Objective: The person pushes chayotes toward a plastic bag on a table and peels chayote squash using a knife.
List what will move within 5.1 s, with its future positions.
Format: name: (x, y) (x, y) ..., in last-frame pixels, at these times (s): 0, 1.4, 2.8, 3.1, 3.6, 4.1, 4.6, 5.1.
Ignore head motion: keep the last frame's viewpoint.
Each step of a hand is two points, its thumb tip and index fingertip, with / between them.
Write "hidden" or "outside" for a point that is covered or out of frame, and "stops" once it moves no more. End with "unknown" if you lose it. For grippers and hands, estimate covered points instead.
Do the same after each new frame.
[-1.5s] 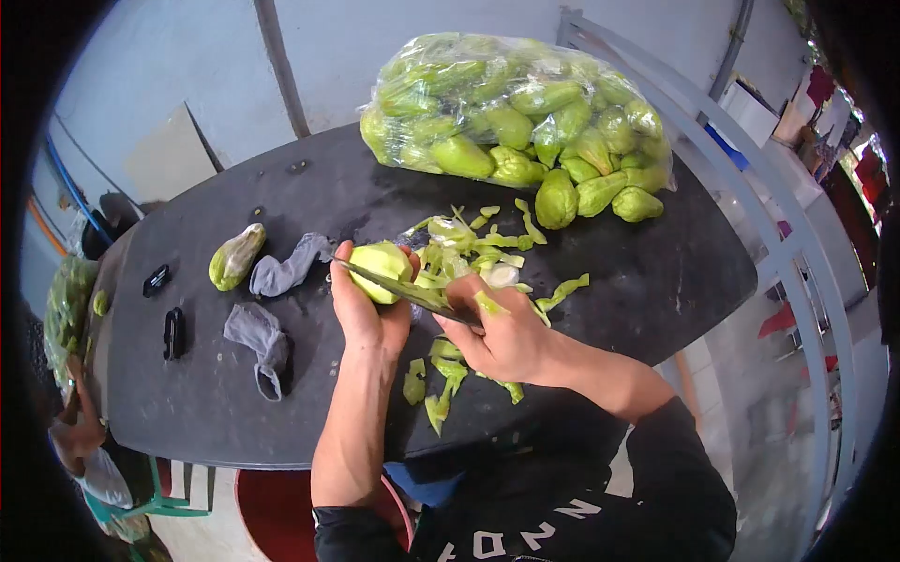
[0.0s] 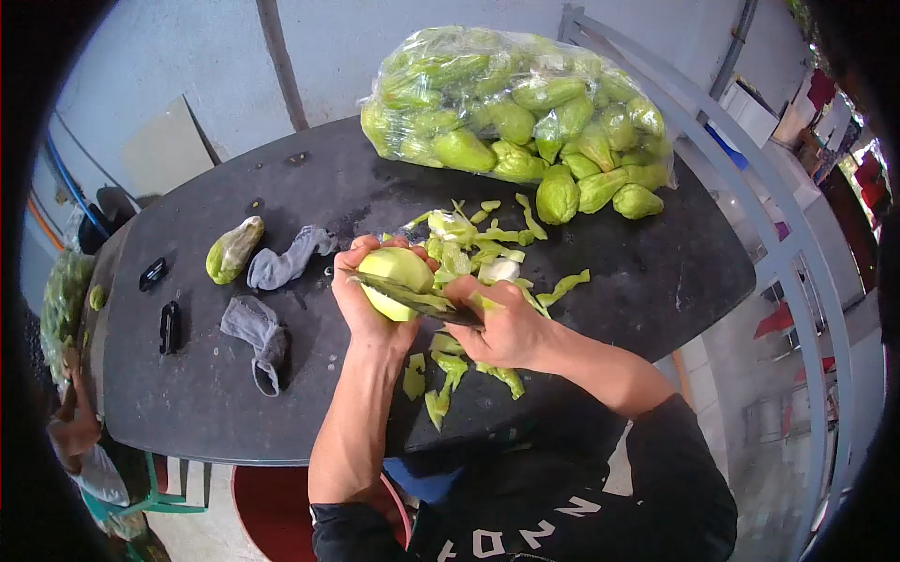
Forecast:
cleaver with wooden handle: (411, 298) (463, 239) (439, 304) (438, 295) (440, 312) (443, 308) (466, 269) (489, 195)
peeled pale green chayote: (395, 281) (438, 265) (449, 255) (449, 244) (444, 262) (444, 256) (388, 261) (360, 267)
peeled chayote half: hidden hidden hidden hidden hidden hidden (473, 218) (421, 228)
left hand: (362, 244)/(369, 244) (454, 276)/(445, 244) (392, 230)/(449, 232) (399, 231)/(475, 248) (400, 233)/(457, 243) (384, 237)/(445, 242) (358, 234)/(384, 230) (308, 237)/(339, 231)
right hand: (442, 317)/(446, 302) (471, 310)/(462, 295) (441, 300)/(440, 287) (440, 263)/(442, 272) (436, 291)/(444, 296) (450, 257)/(461, 289) (475, 221)/(489, 251) (480, 199)/(504, 206)

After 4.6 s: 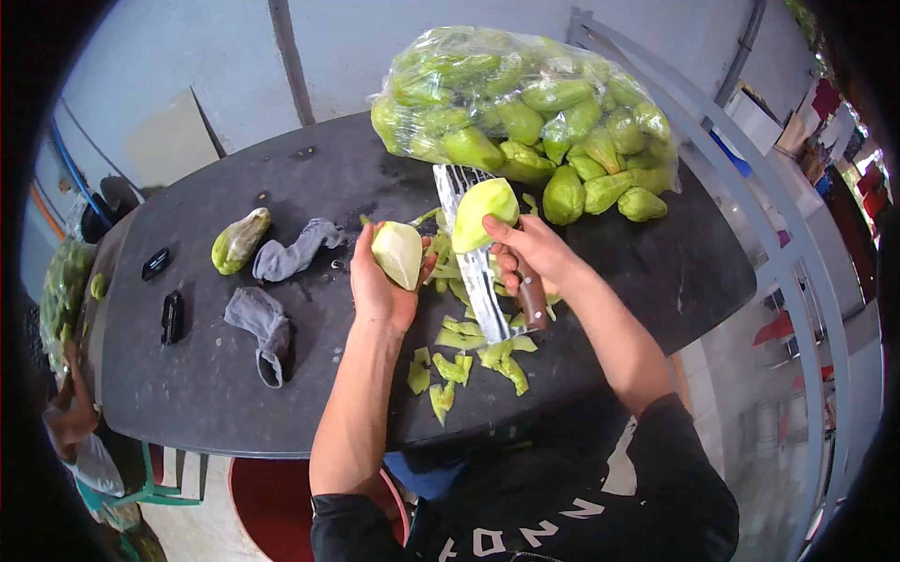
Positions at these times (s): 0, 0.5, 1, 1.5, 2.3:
cleaver with wooden handle: (475, 264) (499, 192) (442, 264) (445, 265) (451, 265)
peeled pale green chayote: (398, 254) (369, 259) (376, 246) (367, 243) (393, 253)
peeled chayote half: (484, 214) (431, 222) (431, 222) (431, 222) hidden
left hand: (369, 227)/(395, 223) (318, 229)/(350, 223) (344, 242)/(366, 221) (329, 218)/(361, 198) (354, 231)/(388, 212)
right hand: (486, 217)/(498, 248) (490, 196)/(513, 203) (458, 261)/(470, 282) stops

